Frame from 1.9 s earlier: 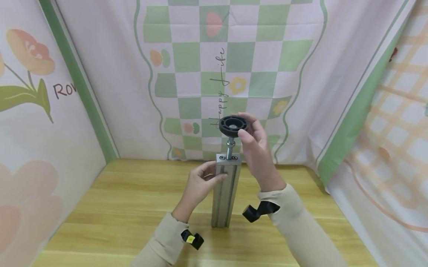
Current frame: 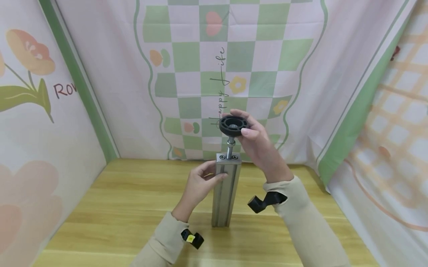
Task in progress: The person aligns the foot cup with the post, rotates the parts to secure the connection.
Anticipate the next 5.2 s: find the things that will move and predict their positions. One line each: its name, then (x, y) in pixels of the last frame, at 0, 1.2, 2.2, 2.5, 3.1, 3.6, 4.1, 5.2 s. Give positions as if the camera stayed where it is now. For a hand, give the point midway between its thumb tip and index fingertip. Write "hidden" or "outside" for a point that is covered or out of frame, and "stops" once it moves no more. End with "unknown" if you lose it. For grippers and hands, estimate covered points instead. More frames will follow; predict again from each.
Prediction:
right hand: (243, 121) (247, 111) (246, 122) (243, 125) (245, 112) (243, 117) (247, 121) (246, 114)

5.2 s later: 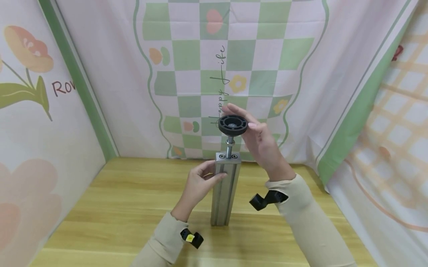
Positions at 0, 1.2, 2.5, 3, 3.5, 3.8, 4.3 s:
right hand: (247, 113) (237, 123) (245, 121) (243, 126) (250, 111) (248, 114) (244, 117)

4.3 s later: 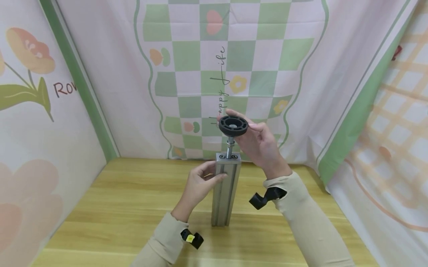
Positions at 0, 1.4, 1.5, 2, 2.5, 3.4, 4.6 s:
right hand: (244, 117) (248, 111) (247, 111) (242, 116) (247, 120) (252, 113) (248, 122)

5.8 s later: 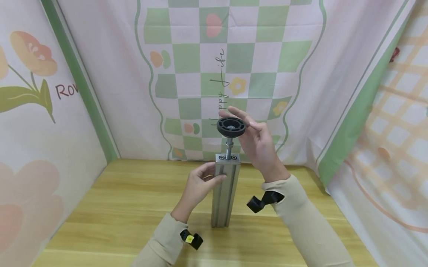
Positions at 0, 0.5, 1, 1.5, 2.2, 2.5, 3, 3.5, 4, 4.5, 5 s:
right hand: (247, 115) (244, 118) (246, 119) (246, 130) (248, 115) (244, 117) (245, 120) (245, 129) (245, 121) stops

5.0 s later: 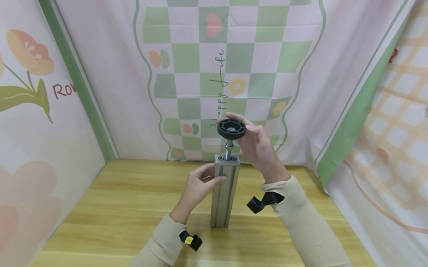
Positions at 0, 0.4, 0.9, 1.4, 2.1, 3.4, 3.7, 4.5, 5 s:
right hand: (244, 119) (247, 128) (242, 130) (244, 114) (245, 119) (246, 115) (242, 117) (247, 127) (239, 132)

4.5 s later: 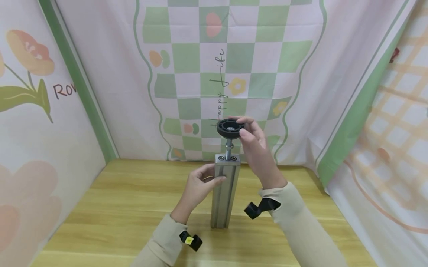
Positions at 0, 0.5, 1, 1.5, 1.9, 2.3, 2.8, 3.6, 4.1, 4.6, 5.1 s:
right hand: (247, 127) (239, 132) (247, 116) (243, 119) (245, 122) (245, 131) (241, 125) (244, 120) (246, 120) (250, 129) (245, 133)

